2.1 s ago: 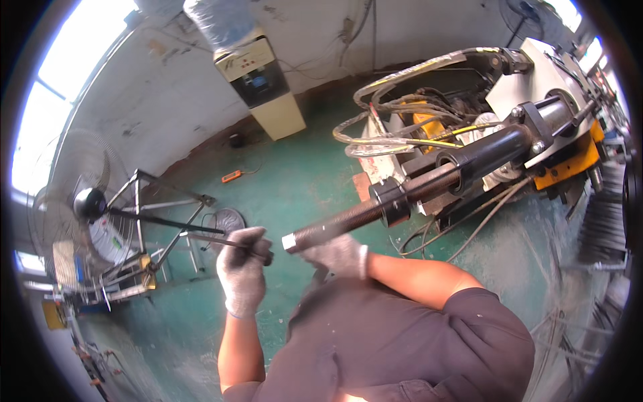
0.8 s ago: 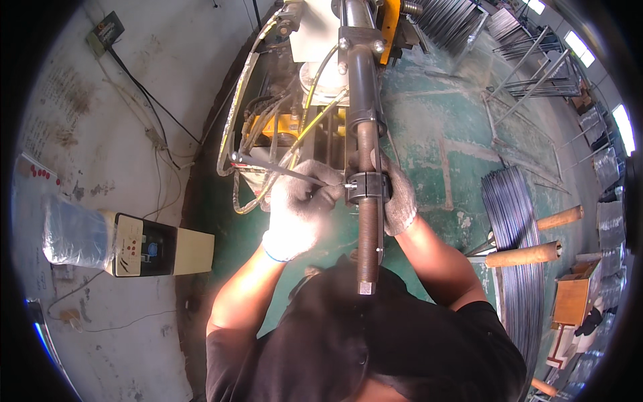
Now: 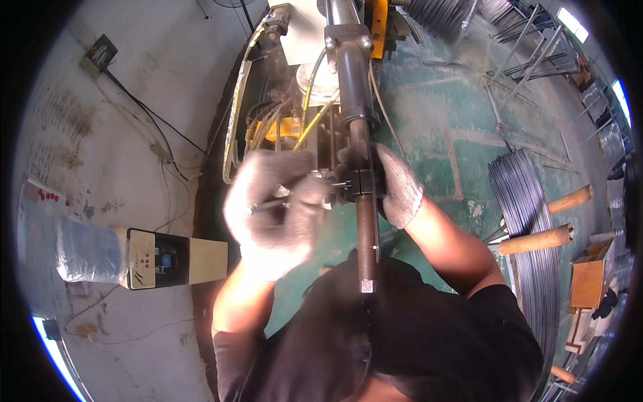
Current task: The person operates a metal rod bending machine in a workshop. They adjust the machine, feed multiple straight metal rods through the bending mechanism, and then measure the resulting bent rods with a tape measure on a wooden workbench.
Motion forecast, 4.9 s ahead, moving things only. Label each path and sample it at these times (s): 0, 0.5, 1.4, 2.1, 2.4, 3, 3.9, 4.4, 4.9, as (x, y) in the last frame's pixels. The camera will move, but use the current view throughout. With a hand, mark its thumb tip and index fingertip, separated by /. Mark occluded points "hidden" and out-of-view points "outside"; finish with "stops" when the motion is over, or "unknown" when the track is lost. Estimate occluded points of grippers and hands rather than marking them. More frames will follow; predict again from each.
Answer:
L-shaped metal hex key: (281, 202) (313, 180) (308, 148) (325, 152) (324, 157) (293, 181) (293, 289) (298, 277) (299, 278)
black threaded stop collar: (365, 184) (365, 184) (365, 184) (365, 184) (365, 184) (362, 186) (350, 207) (354, 203) (363, 197)
left hand: (305, 175)/(306, 171) (264, 79)/(269, 77) (306, 53)/(302, 53) (333, 90)/(336, 95) (323, 105)/(330, 109) (300, 153)/(300, 163) (304, 291)/(290, 287) (310, 277)/(303, 274) (312, 275)/(307, 277)
right hand: (368, 141)/(344, 156) (367, 143)/(348, 159) (368, 139)/(347, 160) (363, 146)/(346, 161) (364, 146)/(348, 161) (367, 139)/(344, 160) (362, 221)/(323, 202) (352, 217)/(326, 204) (363, 217)/(336, 212)

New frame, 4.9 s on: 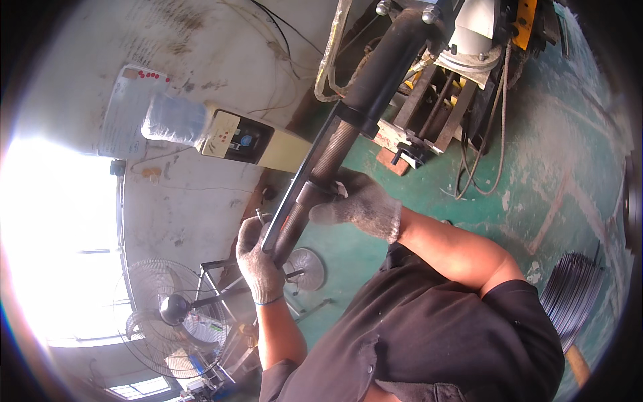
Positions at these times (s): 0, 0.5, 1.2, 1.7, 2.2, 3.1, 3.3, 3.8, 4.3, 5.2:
L-shaped metal hex key: (261, 219) (262, 219) (351, 223) (411, 196) (346, 204) hidden hidden hidden (302, 171) (319, 202)
black threaded stop collar: (315, 196) (317, 197) (313, 197) (313, 197) (314, 194) (298, 190) (300, 190) (301, 192) (316, 194) (317, 191)
left hand: (268, 224)/(271, 222) (272, 228)/(267, 217) (324, 214)/(328, 206) (292, 209)/(291, 203) (292, 172)/(285, 155) (268, 161)/(268, 153) (267, 160)/(269, 152) (265, 167)/(268, 158) (278, 162)/(283, 151) (293, 129)/(321, 154)
right hand: (312, 211)/(307, 191) (301, 213)/(307, 194) (364, 233)/(363, 233) (396, 203)/(409, 198) (341, 217)/(348, 203) (312, 201)/(314, 189) (313, 198)/(313, 188) (310, 198)/(309, 191) (305, 169)/(313, 164) (316, 196)/(319, 188)

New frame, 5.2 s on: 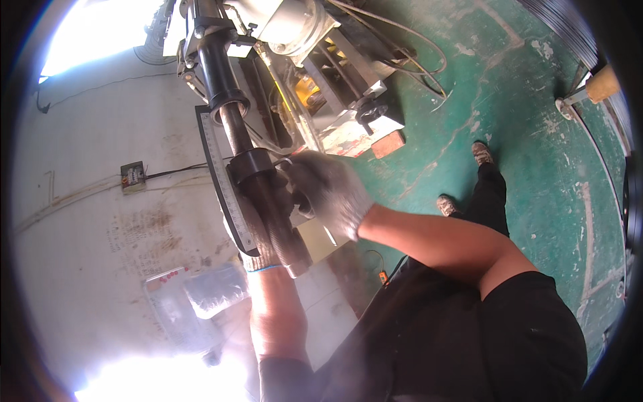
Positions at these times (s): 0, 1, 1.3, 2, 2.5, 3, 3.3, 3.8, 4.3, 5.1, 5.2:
L-shaped metal hex key: (304, 196) hidden hidden (281, 176) (282, 187) (294, 181) (297, 180) hidden hidden hidden hidden
black threaded stop collar: (250, 169) (230, 205) (229, 206) (213, 237) (231, 201) (224, 214) (222, 218) (210, 247) (216, 232) (219, 230) (222, 230)
left hand: (223, 171)/(262, 164) (253, 216)/(237, 207) (251, 213)/(236, 206) (232, 243)/(222, 241) (239, 210)/(232, 203) (230, 215)/(225, 213) (220, 221)/(216, 221) (203, 258)/(199, 245) (215, 236)/(208, 224) (233, 221)/(226, 215) (237, 219)/(229, 213)
right hand: (295, 194)/(291, 186) (276, 211)/(270, 205) (281, 202)/(274, 202) (293, 190)/(282, 188) (288, 188)/(278, 180) (289, 178)/(277, 180) (286, 174)/(275, 175) (283, 177)/(273, 176) (292, 181)/(286, 181) (290, 194)/(287, 191) (288, 196)/(277, 186)

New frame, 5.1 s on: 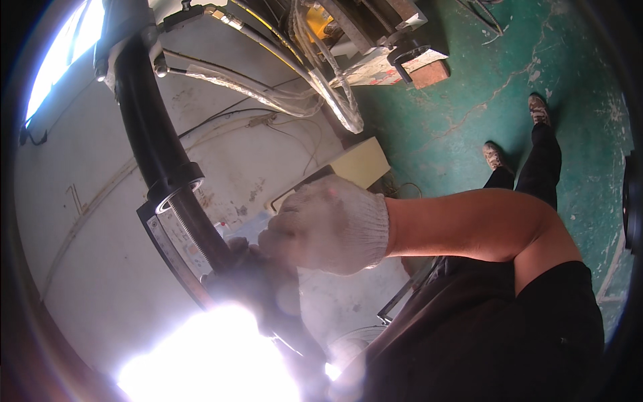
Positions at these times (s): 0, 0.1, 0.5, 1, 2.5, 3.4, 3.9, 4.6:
black threaded stop collar: (232, 274) (235, 273) (264, 240) (263, 203) (260, 199) (236, 231) (230, 272) (230, 272)
left hand: (245, 248)/(236, 245) (249, 245)/(239, 242) (267, 222)/(272, 215) (247, 166)/(255, 145) (235, 135)/(230, 115) (227, 157)/(232, 123) (231, 193)/(231, 140) (470, 182)/(465, 174)
right hand: (296, 247)/(291, 243) (293, 250)/(277, 244) (297, 214)/(298, 209) (296, 159)/(306, 158) (299, 149)/(307, 138) (279, 165)/(286, 160) (416, 112)/(407, 94) (610, 226)/(608, 223)

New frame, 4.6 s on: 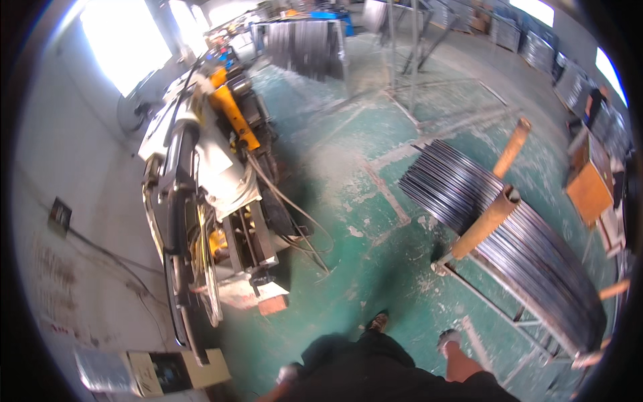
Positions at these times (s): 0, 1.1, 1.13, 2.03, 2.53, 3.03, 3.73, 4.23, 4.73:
L-shaped metal hex key: hidden hidden hidden hidden hidden hidden (249, 59) (220, 66) (200, 79)
left hand: (304, 369)/(300, 366) (330, 240)/(329, 238) (330, 234)/(329, 233) (329, 123)/(329, 128) (304, 88)/(304, 92) (288, 71)/(288, 74) (232, 65)/(231, 65) (209, 66)/(207, 67) (206, 69)/(204, 73)
right hand: (442, 341)/(442, 341) (420, 269)/(421, 277) (417, 257)/(418, 265) (375, 123)/(377, 127) (376, 129)/(380, 130) (328, 88)/(330, 89) (245, 55)/(245, 57) (212, 64)/(212, 66) (196, 77)/(195, 79)

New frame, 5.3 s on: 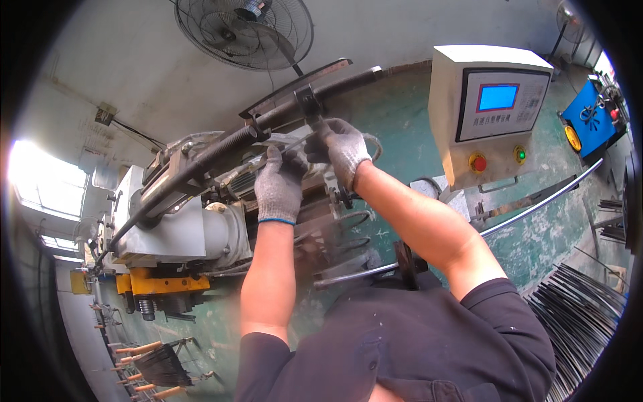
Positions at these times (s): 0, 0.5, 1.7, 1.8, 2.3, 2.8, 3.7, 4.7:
L-shaped metal hex key: (292, 147) (291, 144) (289, 137) (290, 137) (292, 137) (282, 146) (281, 149) (312, 137)
left hand: (269, 147)/(276, 147) (270, 146)/(277, 143) (269, 142)/(272, 140) (267, 144)/(272, 139) (256, 148)/(263, 138) (258, 151)/(262, 144) (250, 152)/(256, 142) (287, 122)/(285, 121)
right hand: (317, 121)/(316, 125) (317, 121)/(314, 124) (317, 121)/(317, 118) (318, 121)/(317, 118) (321, 115)/(311, 118) (307, 108)/(294, 114) (313, 115)/(301, 115) (346, 122)/(357, 67)

